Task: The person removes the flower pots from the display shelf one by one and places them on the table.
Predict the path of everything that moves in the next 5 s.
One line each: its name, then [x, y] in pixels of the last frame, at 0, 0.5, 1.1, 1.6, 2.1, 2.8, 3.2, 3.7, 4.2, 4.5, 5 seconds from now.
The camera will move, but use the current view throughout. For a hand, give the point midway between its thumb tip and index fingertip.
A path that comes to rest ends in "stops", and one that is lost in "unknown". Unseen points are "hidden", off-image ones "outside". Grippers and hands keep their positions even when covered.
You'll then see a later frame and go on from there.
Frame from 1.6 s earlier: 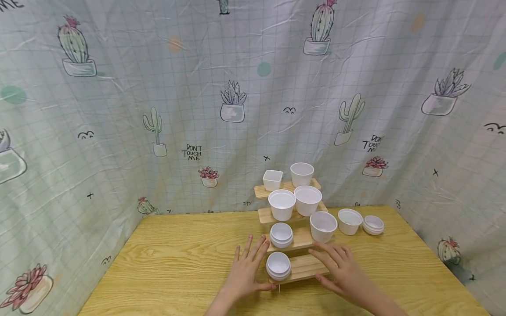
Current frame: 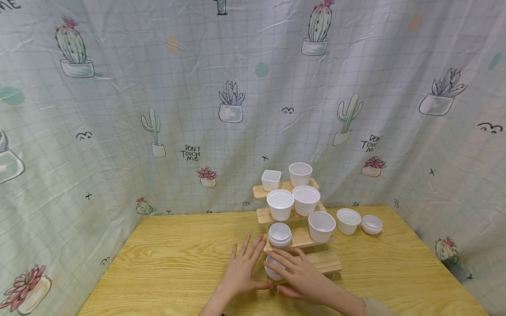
small round white ribbed pot: [277, 266] [276, 266] [277, 266] [280, 269] [285, 272] [300, 273] [307, 273] [316, 272] [326, 271] [333, 270] [344, 266]
right hand: [268, 277] [267, 277] [268, 278] [271, 279] [275, 281] [290, 282] [296, 282] [303, 279] [315, 277] [321, 276] [332, 271]

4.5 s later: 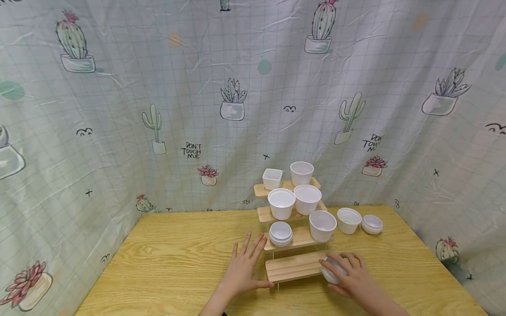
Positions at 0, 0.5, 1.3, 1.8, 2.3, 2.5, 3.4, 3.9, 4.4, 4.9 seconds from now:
small round white ribbed pot: [334, 269] [345, 266] [361, 253] [369, 243] [377, 235] [381, 233] [395, 226] stops
right hand: [322, 275] [332, 270] [350, 253] [359, 244] [367, 236] [370, 234] [384, 224] [389, 221] [390, 223] [386, 225]

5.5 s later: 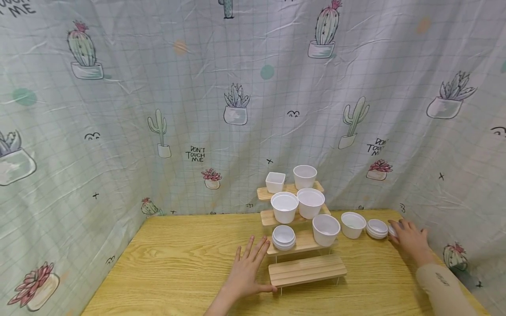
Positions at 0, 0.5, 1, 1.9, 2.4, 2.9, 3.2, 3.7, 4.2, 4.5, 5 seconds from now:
right hand: [389, 230] [390, 231] [393, 233] [383, 237] [374, 242] [369, 245] [361, 243] [353, 240] [341, 238] [333, 235] [320, 228]

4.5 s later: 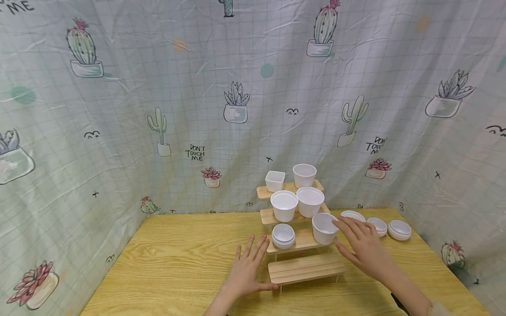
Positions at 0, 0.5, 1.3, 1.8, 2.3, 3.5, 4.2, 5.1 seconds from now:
white tapered round pot: [325, 228] [325, 228] [325, 228] [325, 228] [325, 229] [336, 236] [350, 241] [363, 243]
right hand: [333, 233] [320, 226] [314, 226] [312, 227] [312, 227] [321, 236] [335, 241] [348, 242]

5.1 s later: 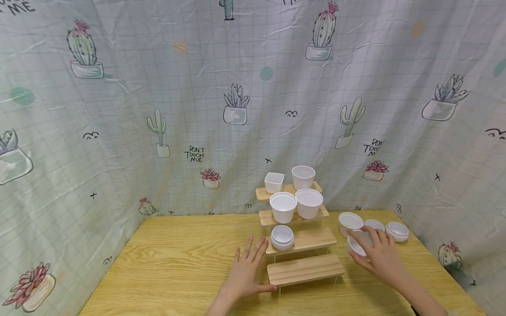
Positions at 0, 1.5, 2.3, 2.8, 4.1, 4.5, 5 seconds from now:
right hand: [347, 243] [346, 241] [345, 241] [345, 241] [323, 243] [310, 246] [298, 247]

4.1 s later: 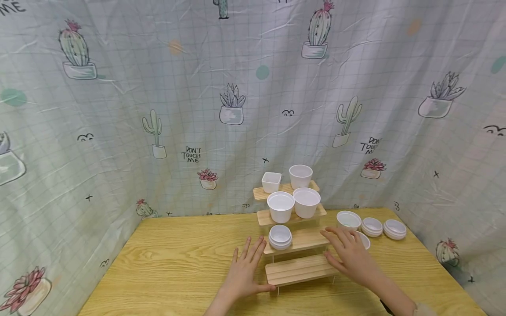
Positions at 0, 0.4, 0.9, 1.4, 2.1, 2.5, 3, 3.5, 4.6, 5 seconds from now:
right hand: [320, 242] [308, 246] [295, 246] [285, 247] [275, 246] [271, 245] [269, 244] [268, 243] [271, 244] [273, 245]

